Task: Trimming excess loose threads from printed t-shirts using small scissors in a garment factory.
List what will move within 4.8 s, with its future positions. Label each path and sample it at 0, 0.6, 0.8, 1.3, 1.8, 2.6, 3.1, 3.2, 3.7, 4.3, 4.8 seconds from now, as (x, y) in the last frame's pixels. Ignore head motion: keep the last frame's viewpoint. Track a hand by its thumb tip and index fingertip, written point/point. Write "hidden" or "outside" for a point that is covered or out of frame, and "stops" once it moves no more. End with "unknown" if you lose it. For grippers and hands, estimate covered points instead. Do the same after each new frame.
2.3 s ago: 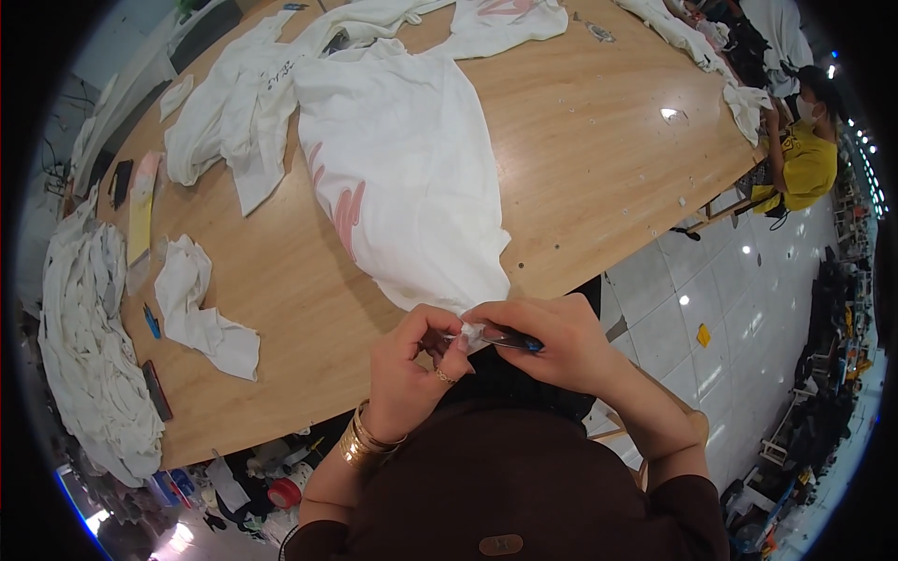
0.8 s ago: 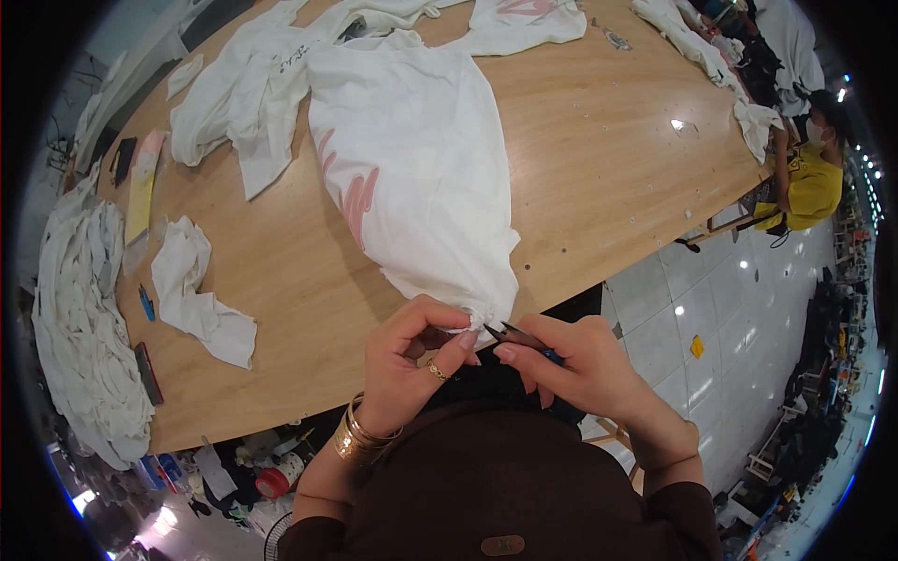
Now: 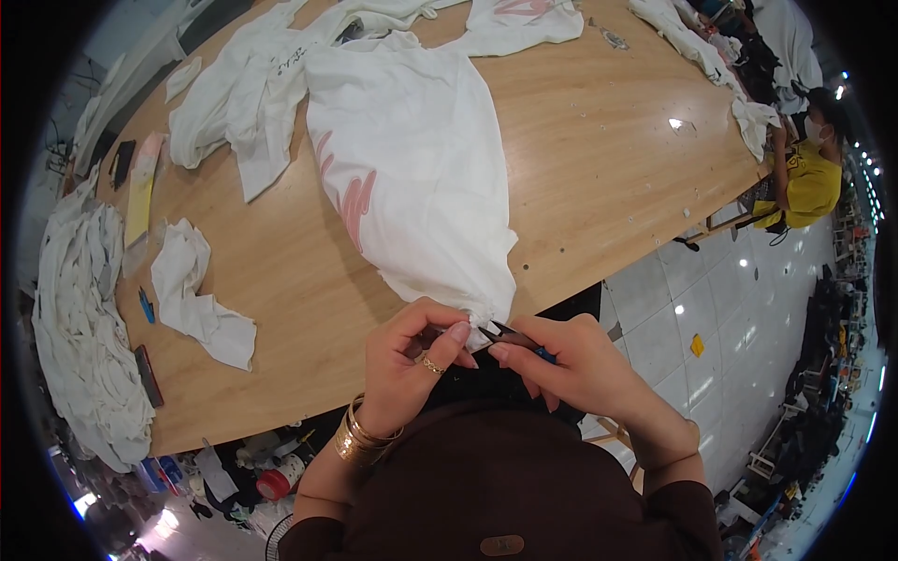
white t-shirt with pink lettering: (415, 168) (416, 168) (415, 167) (416, 169) (415, 173) (417, 171) (450, 173) (450, 171) (433, 81) (417, 184) (453, 205)
small blue-handled thread scissors: (519, 339) (523, 337) (528, 324) (534, 316) (526, 313) (565, 322) (667, 278) (671, 267) (701, 171) (673, 240) (685, 253)
left hand: (461, 332)/(466, 324) (470, 340)/(468, 325) (470, 343)/(471, 328) (469, 342)/(467, 322) (467, 337)/(498, 328) (472, 325)/(482, 324) (361, 200)/(387, 177) (354, 185)/(375, 165) (196, 78)/(200, 63) (334, 280)/(323, 272) (331, 285)/(329, 270)
right hand: (502, 353)/(512, 364) (499, 353)/(510, 370) (507, 336)/(512, 357) (512, 323)/(522, 342) (496, 328)/(502, 325) (532, 324)/(543, 314) (659, 246)/(656, 241) (668, 232)/(663, 230) (714, 130)/(706, 132) (678, 208)/(675, 218) (693, 221)/(689, 232)

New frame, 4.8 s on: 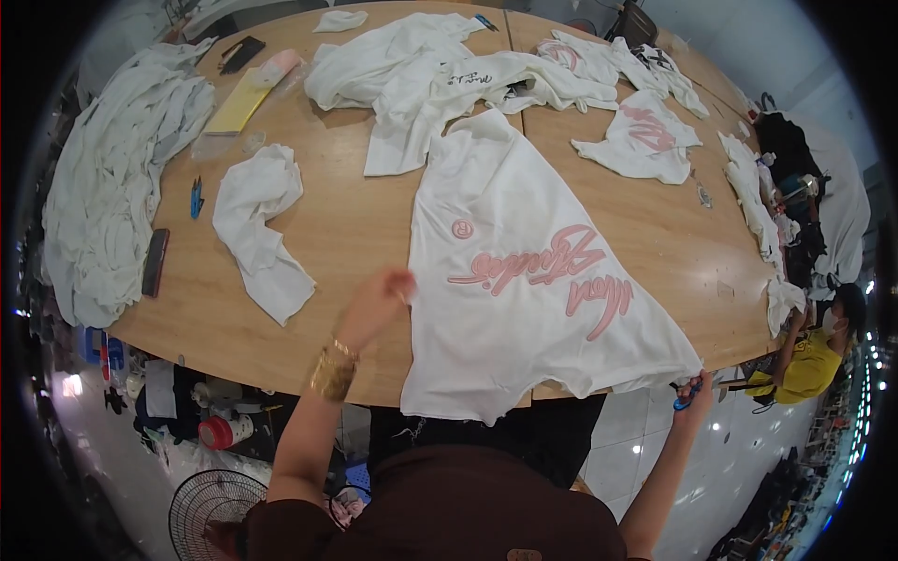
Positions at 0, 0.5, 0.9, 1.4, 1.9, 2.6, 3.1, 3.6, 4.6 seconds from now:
white t-shirt with pink lettering: (522, 278) (503, 261) (525, 282) (553, 297) (567, 305) stops
small blue-handled thread scissors: (689, 393) (676, 390) (651, 398) (634, 402) (623, 411) (618, 411) (621, 431) (593, 422) (590, 424)
left hand: (410, 294)/(411, 279) (352, 177)/(353, 173) (538, 384)/(537, 384) (597, 384)/(593, 392) (584, 391)/(577, 392) (584, 391)/(573, 394) (585, 385)/(572, 390) (588, 385)/(577, 391) (587, 388)/(585, 394)
right hand: (705, 370)/(698, 377) (681, 370)/(678, 372) (641, 382)/(639, 383) (623, 398)/(627, 395) (611, 404)/(618, 403) (608, 408)/(619, 405) (609, 424)/(616, 414) (589, 425)/(579, 430) (587, 423)/(577, 430)

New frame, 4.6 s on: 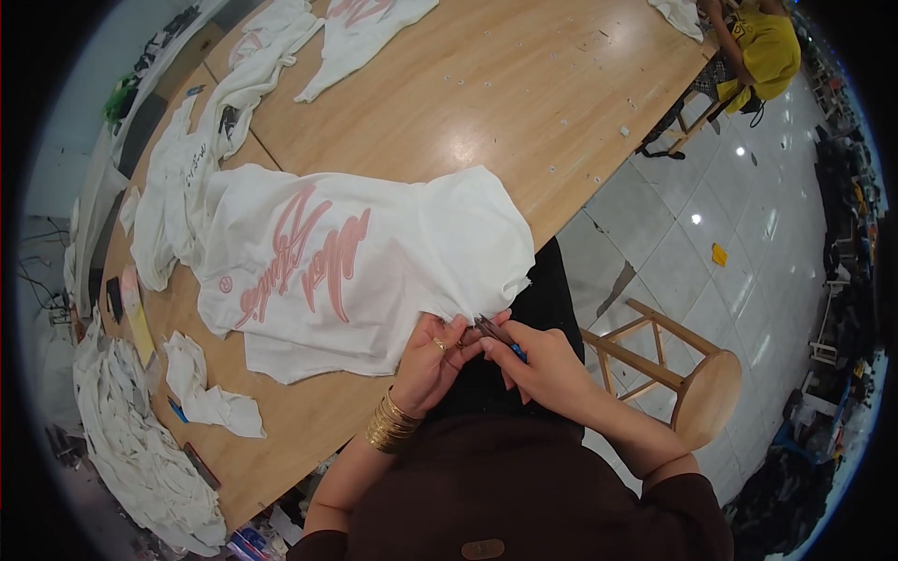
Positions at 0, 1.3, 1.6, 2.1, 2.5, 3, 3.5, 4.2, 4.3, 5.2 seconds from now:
left hand: (456, 312)/(468, 313) (456, 319)/(478, 306) (452, 319)/(478, 321) (454, 320)/(479, 327) (456, 318)/(484, 325) (469, 318)/(492, 332) (461, 314)/(467, 323) (469, 334)/(461, 326) (467, 334)/(460, 329) (465, 341)/(458, 335)
right hand: (490, 345)/(493, 353) (495, 317)/(494, 362) (498, 316)/(498, 364) (494, 325)/(499, 369) (492, 323)/(497, 367) (496, 321)/(499, 363) (491, 331)/(507, 350) (485, 340)/(512, 345) (483, 341)/(513, 347) (490, 338)/(501, 375)

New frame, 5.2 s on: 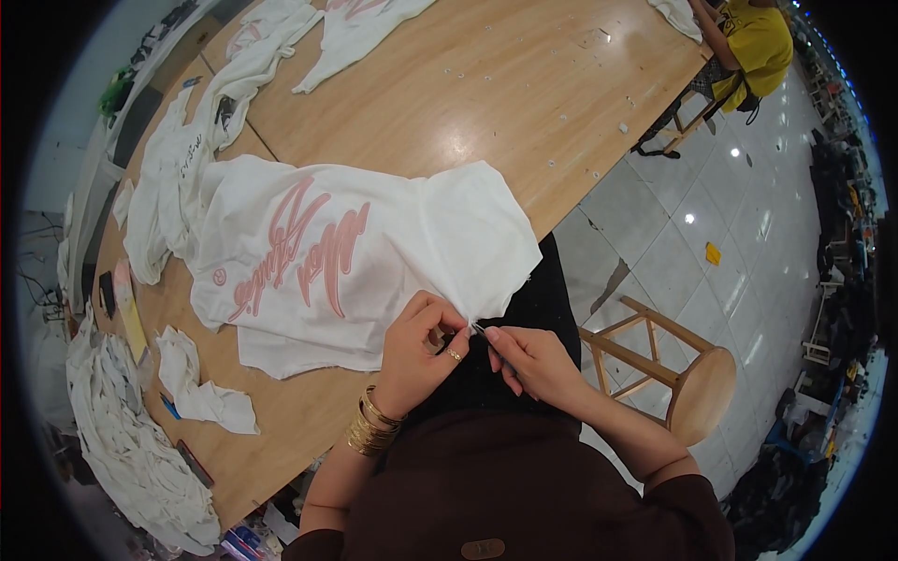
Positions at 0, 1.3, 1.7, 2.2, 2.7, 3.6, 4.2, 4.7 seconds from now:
white t-shirt with pink lettering: (356, 259) (356, 259) (357, 262) (316, 266) (300, 266) (304, 262) stops
small blue-handled thread scissors: (495, 346) (497, 351) (491, 343) (506, 333) (524, 278) (517, 283) stops
left hand: (465, 334)/(458, 327) (463, 334)/(461, 327) (464, 335)/(463, 326) (462, 330)/(456, 321) (479, 321)/(469, 314) (476, 308)/(474, 299) (472, 310)/(468, 302) (477, 308)/(466, 302)
right hand: (490, 330)/(501, 368) (490, 327)/(501, 371) (489, 334)/(499, 368) (501, 310)/(503, 345) (498, 288)/(511, 291) (490, 291)/(507, 293) stops

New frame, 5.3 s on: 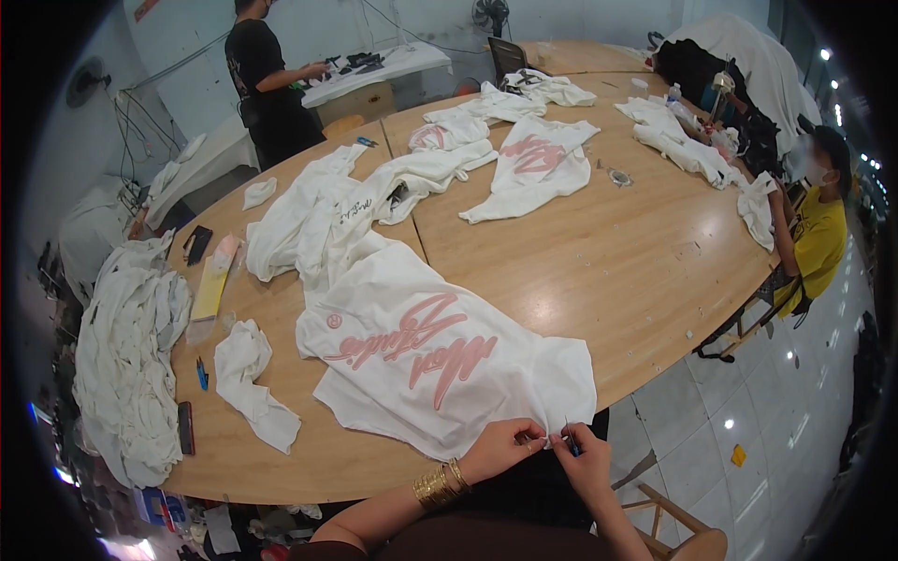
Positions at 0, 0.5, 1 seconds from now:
white t-shirt with pink lettering: (431, 351) (467, 363) (473, 370)
small blue-handled thread scissors: (570, 439) (584, 434) (554, 462)
left hand: (542, 444)/(538, 439) (532, 438)/(529, 434) (521, 453)/(519, 448)
right hand: (554, 436)/(566, 435) (566, 430)/(576, 433) (547, 463)/(543, 473)

